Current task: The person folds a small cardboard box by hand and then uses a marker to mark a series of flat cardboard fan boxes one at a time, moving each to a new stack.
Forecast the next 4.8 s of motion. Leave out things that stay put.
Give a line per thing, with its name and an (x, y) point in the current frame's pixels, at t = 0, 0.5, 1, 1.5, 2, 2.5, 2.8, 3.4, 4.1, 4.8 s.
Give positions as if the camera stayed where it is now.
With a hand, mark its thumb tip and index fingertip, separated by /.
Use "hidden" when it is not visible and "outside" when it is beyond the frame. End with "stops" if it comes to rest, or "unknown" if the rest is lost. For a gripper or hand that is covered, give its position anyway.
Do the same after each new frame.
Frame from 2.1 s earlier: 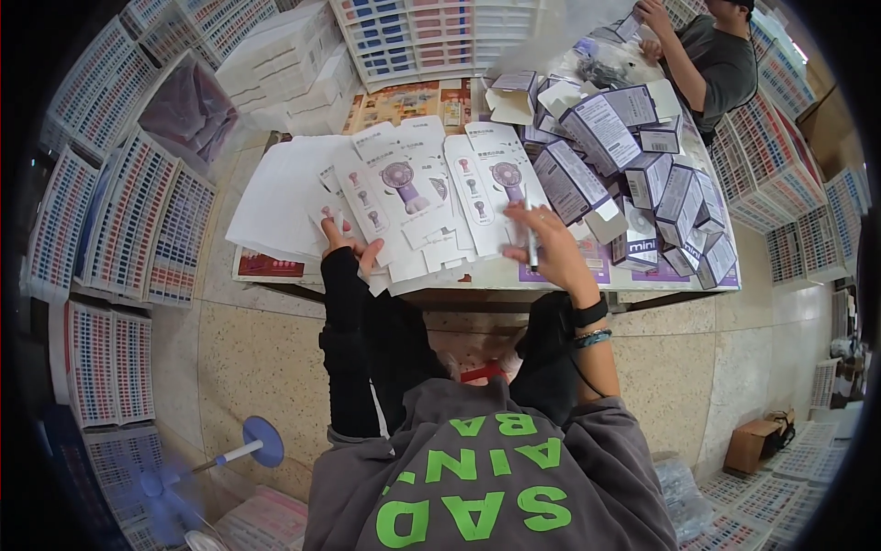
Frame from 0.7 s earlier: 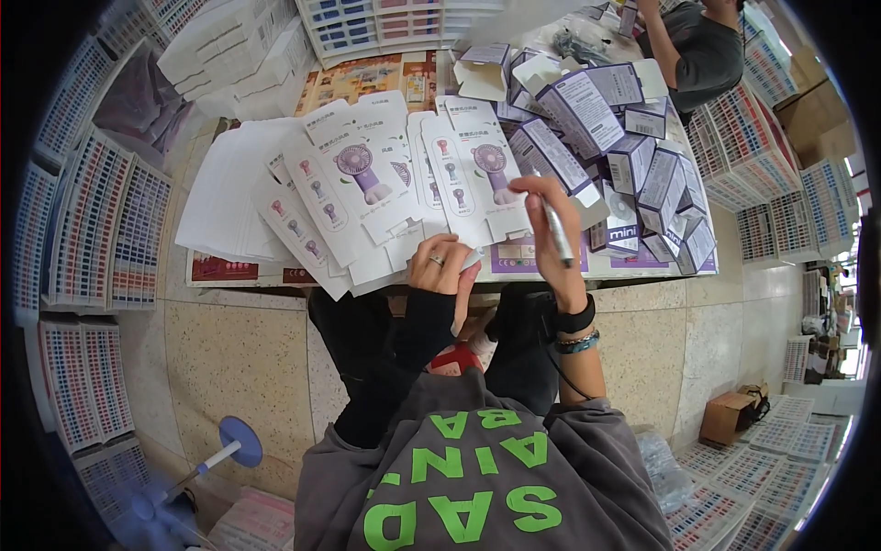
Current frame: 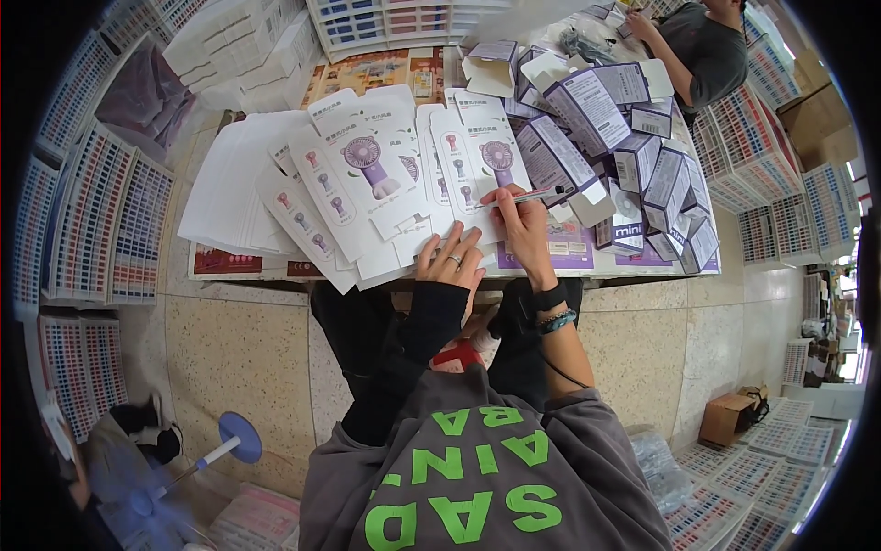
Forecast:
white marker pen: (526, 197) (513, 197) (571, 234) (580, 254) (614, 260) (588, 241) (547, 199) (519, 200) (553, 190) (587, 242)
white marker cap: hidden hidden (499, 268) (526, 298) (602, 303) (589, 282) (584, 229) (568, 203) (600, 215) (574, 267)
flat white fan box: (486, 164) (486, 164) (486, 164) (486, 164) (491, 165) (421, 181) (371, 181) stops
flat white fan box: hidden hidden hidden hidden hidden (476, 164) (476, 164) (476, 164) (476, 164) (480, 186)
left hand: (475, 271)/(475, 256) (476, 268)/(476, 251) (493, 277)/(498, 265) (526, 306)/(521, 311) (501, 250)/(502, 224) (383, 257)/(395, 252) (352, 260)/(352, 253) (453, 248)/(465, 230) (461, 239)/(468, 228) (456, 238)/(460, 244)
right hand: (501, 189)/(486, 204) (498, 193)/(489, 205) (563, 206)/(572, 198) (564, 234)/(583, 237) (615, 220)/(598, 220) (580, 198)/(562, 191) (522, 178)/(511, 169) (483, 197)/(487, 201) (526, 176)/(522, 171) (583, 199)/(572, 180)

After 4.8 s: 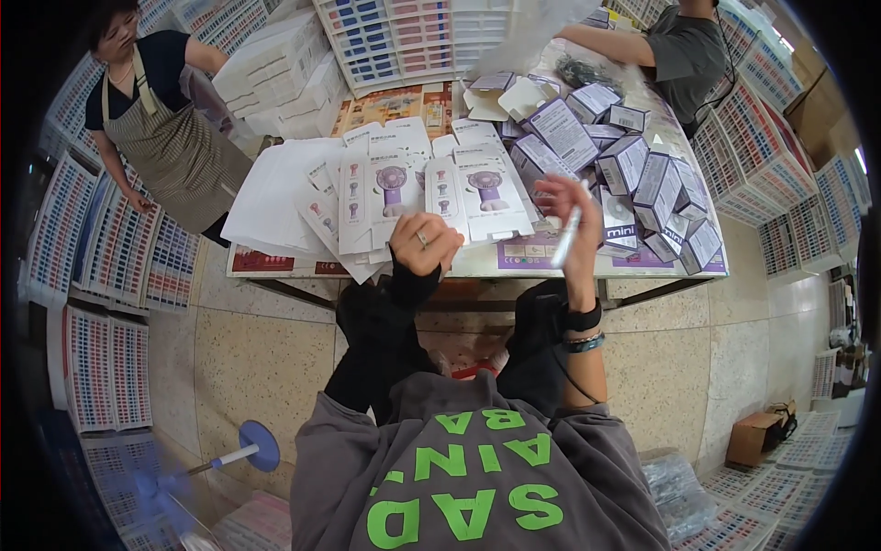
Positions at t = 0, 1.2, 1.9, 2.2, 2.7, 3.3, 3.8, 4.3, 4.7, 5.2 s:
white marker pen: (569, 234) (522, 191) (592, 234) (601, 240) (557, 242) (523, 229) (531, 267) (547, 285) (570, 291) (551, 283)
white marker cap: (559, 258) (557, 174) (635, 265) (641, 275) (548, 282) (521, 267) (522, 301) (539, 322) (562, 327) (543, 324)
flat white fan box: (476, 194) (400, 188) hidden hidden hidden hidden hidden hidden hidden hidden
stack of flat white fan boxes: hidden hidden (489, 184) (489, 184) (489, 184) (479, 186) (490, 213) (490, 218) (493, 218) (497, 203)
left hand: (454, 235)/(456, 238) (472, 253)/(476, 237) (470, 245)/(478, 235) (470, 255)/(482, 247) (473, 269)/(461, 246) (498, 261)/(459, 235) (487, 287)/(460, 253) (469, 279)/(453, 264) (471, 263)/(458, 276) (450, 218)/(454, 238)
right hand: (560, 195)/(552, 182) (491, 199)/(492, 204) (574, 219)/(563, 203) (575, 220)/(566, 203) (539, 218)/(561, 193) (503, 224)/(513, 206) (512, 253)/(529, 215) (523, 265)/(538, 257) (549, 258)/(556, 253) (517, 259)/(541, 241)

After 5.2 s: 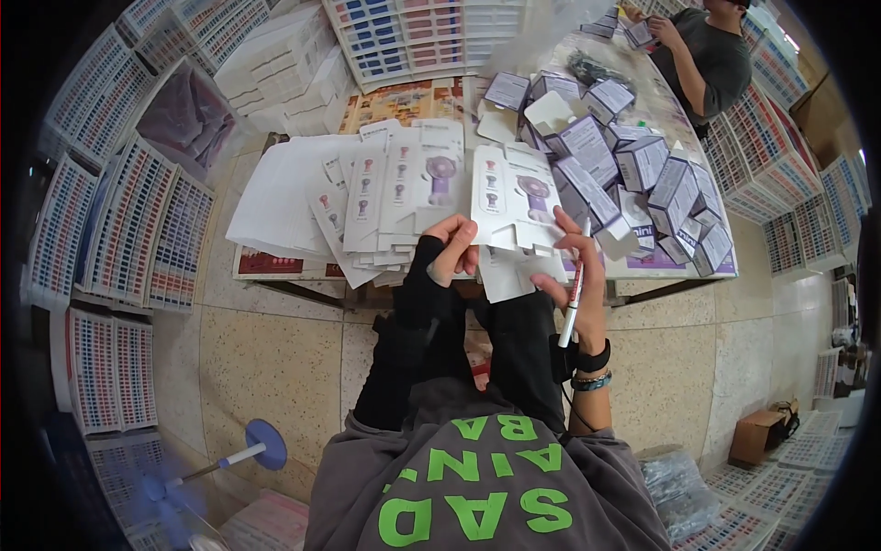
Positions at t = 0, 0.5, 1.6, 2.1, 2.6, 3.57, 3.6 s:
white marker pen: (575, 291) (462, 227) (451, 204) (596, 299) (560, 247) (611, 249) (617, 251)
white marker cap: (567, 332) (458, 260) (442, 221) (605, 339) (609, 241) (657, 259) (665, 267)
flat white fan box: (429, 179) (417, 195) (412, 180) stops
flat white fan box: (330, 214) (330, 214) (333, 179) (327, 195) stops
left hand: (472, 222)/(476, 242) (374, 235)/(366, 253) (354, 206)/(350, 205) (459, 314)/(464, 309) (500, 293)/(502, 302) stops
right hand: (542, 266)/(565, 248) (441, 222)/(462, 200) (438, 189)/(458, 184) (579, 267)/(567, 250) (527, 251)/(526, 248) (596, 241)/(590, 236) (601, 245)/(594, 239)

